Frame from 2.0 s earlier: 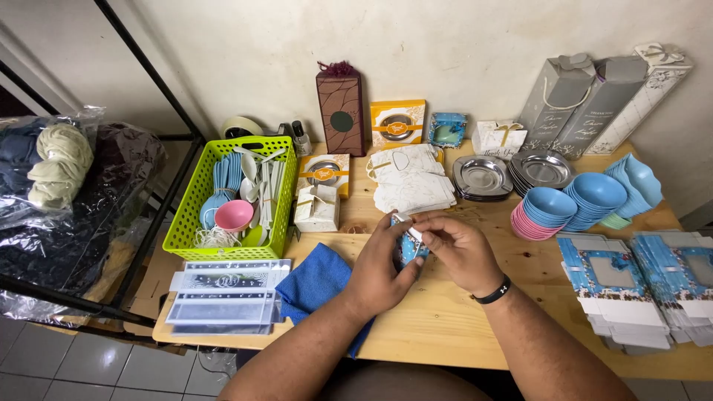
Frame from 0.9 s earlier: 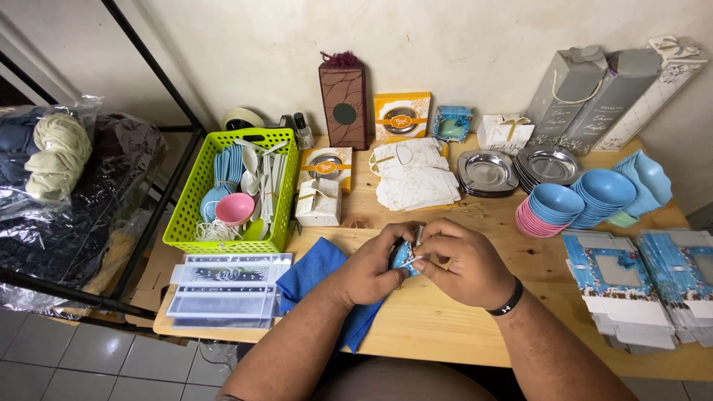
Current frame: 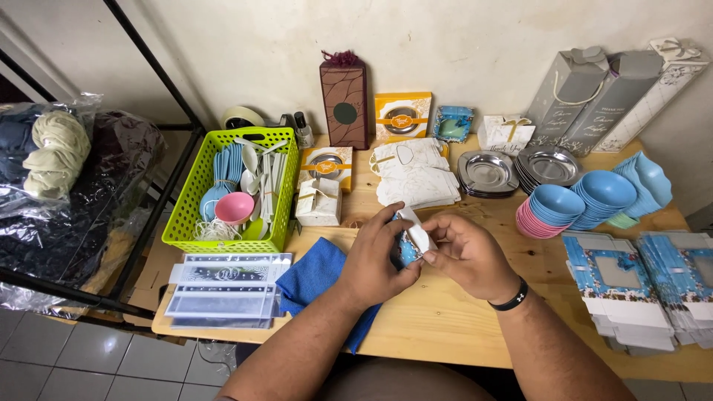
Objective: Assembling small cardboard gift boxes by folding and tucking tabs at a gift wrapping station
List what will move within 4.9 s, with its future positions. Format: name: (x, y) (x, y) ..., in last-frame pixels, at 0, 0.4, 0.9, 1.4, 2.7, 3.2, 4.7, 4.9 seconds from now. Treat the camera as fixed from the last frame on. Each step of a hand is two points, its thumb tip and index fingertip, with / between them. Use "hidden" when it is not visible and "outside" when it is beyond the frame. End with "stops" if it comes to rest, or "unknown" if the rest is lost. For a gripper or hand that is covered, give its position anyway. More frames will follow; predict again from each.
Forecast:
small blue windowed gift box: (410, 238) (409, 237) (407, 257) (410, 258) (414, 266) (413, 266) (411, 249) (411, 250)
left hand: (421, 261)/(411, 224) (420, 257)/(410, 221) (413, 248)/(405, 223) (407, 243)/(404, 230) (411, 240)/(411, 234) (410, 241)/(413, 236) (400, 240)/(396, 226) (405, 245)/(403, 233)
right hand: (426, 255)/(425, 227) (424, 244)/(423, 230) (424, 242)/(421, 217) (424, 239)/(422, 211) (416, 248)/(413, 223) (415, 247)/(413, 223) (431, 234)/(419, 223) (423, 239)/(418, 227)

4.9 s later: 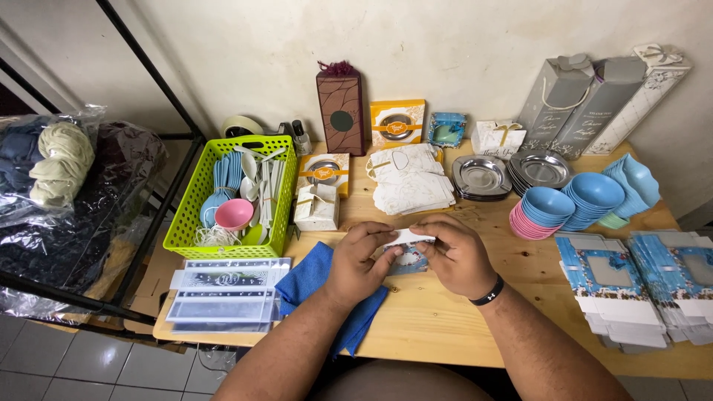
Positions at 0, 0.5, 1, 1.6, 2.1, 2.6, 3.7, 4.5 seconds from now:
small blue windowed gift box: (407, 252) (398, 231) (397, 254) (404, 243) (418, 250) (412, 244) (413, 248) (404, 262)
left hand: (401, 247)/(398, 235) (349, 219)/(404, 218) (395, 263)/(414, 229) (384, 243)/(380, 227) (400, 253)/(402, 227) (387, 244)/(387, 229) (398, 247)/(400, 214) (390, 258)/(400, 245)
right hand: (418, 240)/(413, 229) (411, 257)/(417, 255) (411, 254)/(412, 228) (428, 238)/(429, 217) (434, 224)/(433, 225) (435, 224)/(441, 208) (432, 227)/(433, 211) (426, 254)/(407, 245)

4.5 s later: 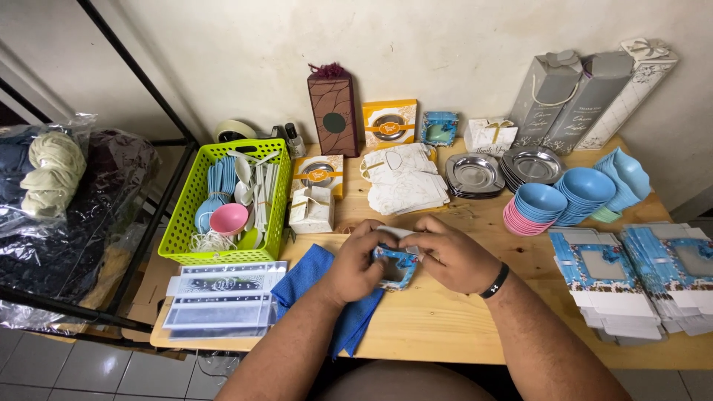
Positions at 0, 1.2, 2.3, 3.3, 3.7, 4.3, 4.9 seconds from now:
blue cloth: (310, 287) (310, 287) (310, 287) (310, 287) (310, 287) (325, 317) (395, 263)
light blue leaf-shaped dish: (628, 174) (628, 174) (629, 173) (671, 155) (379, 285) (316, 267) (377, 241)
left hand: (385, 258)/(394, 245) (386, 248)/(389, 230) (377, 241)/(377, 226) (373, 236)/(375, 224) (355, 258)/(389, 242) (286, 238)/(325, 236) (358, 235)/(387, 224)
right hand: (421, 252)/(401, 245) (420, 245)/(421, 225) (623, 201)/(624, 193) (669, 189)/(668, 180) (398, 311)/(387, 317) (341, 329)/(340, 324) (384, 303)/(371, 269)

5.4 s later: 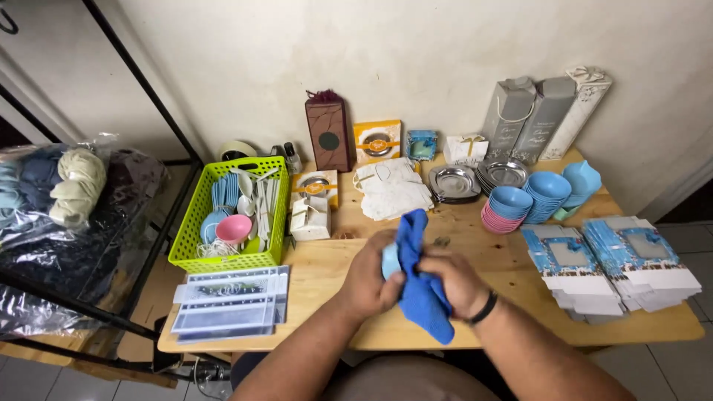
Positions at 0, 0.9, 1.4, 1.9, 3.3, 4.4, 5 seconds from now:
small blue windowed gift box: (397, 258) (397, 258) (397, 258) (397, 258) (389, 231) (397, 234) (396, 226)
blue cloth: (420, 278) (399, 281) (403, 270) (438, 241) (444, 242) stops
light blue leaf-shaped dish: (391, 261) (385, 217) (386, 220) (359, 210) (421, 239) (424, 216) (399, 228)
left hand: (406, 276)/(398, 236) (382, 217)/(396, 210) (392, 221)/(397, 203) (340, 192)/(356, 186) (400, 262)/(371, 216) (397, 264)/(389, 209) (397, 260)/(381, 206)
right hand: (419, 265)/(414, 270) (399, 274)/(409, 276) (401, 264)/(399, 258) (445, 255)/(432, 243) (415, 246)/(415, 236) (436, 236)/(424, 219) (426, 225)/(420, 204)

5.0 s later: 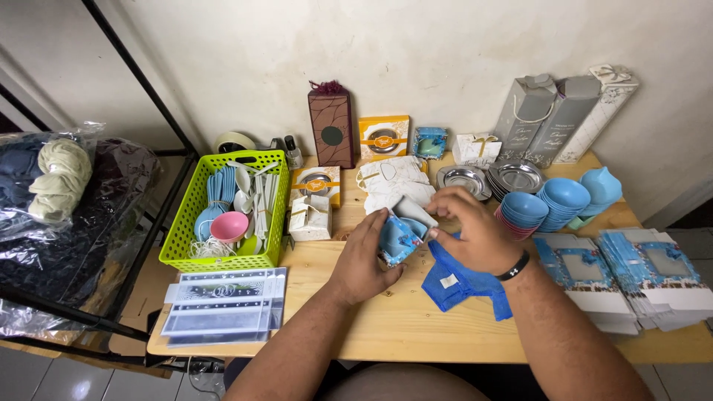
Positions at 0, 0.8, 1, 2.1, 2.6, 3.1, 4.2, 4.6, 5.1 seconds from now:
small blue windowed gift box: (402, 234) (401, 233) (399, 235) (401, 238) (405, 249) (399, 241) (400, 229) (396, 228) (403, 236)
light blue leaf-shaped dish: (404, 234) (398, 239) (396, 240) (399, 241) (404, 254) (397, 246) (403, 224) (400, 226) (407, 234)
left hand: (401, 268)/(386, 210) (406, 264)/(379, 208) (408, 270)/(378, 208) (399, 256)/(391, 231) (385, 243)/(392, 244) (379, 236)/(388, 236) (390, 247)/(378, 214) (407, 265)/(367, 208) (403, 268)/(372, 213)
right hand: (434, 233)/(429, 211) (423, 226)/(423, 212) (419, 224)/(414, 217) (423, 236)/(423, 219) (422, 229)/(419, 231) (419, 238)/(414, 225) (422, 221)/(419, 221) (417, 227)/(415, 230) (424, 230)/(419, 229)

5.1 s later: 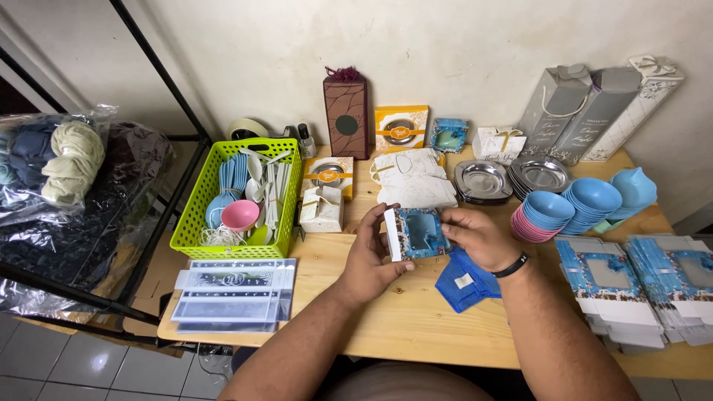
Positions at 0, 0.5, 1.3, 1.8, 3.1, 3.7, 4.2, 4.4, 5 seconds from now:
small blue windowed gift box: (418, 234) (420, 235) (422, 239) (424, 239) (420, 224) (418, 248) (421, 255) (427, 260) (416, 252)
light blue leaf-shaped dish: (421, 232) (423, 232) (426, 237) (427, 237) (420, 232) (418, 256) (419, 262) (426, 267) (415, 256)
left hand: (416, 267)/(386, 209) (417, 269)/(389, 213) (419, 274)/(392, 219) (423, 274)/(392, 222) (408, 251)/(391, 212) (398, 244)/(395, 225) (401, 248)/(405, 232) (407, 249)/(408, 236) (398, 240)/(401, 233)
right hand: (440, 228)/(434, 227) (446, 222)/(442, 219) (452, 220)/(438, 221) (453, 228)/(447, 226) (451, 225)/(450, 201) (431, 238)/(427, 231) (425, 237)/(413, 227) (427, 242)/(416, 232) (432, 235)/(429, 232)

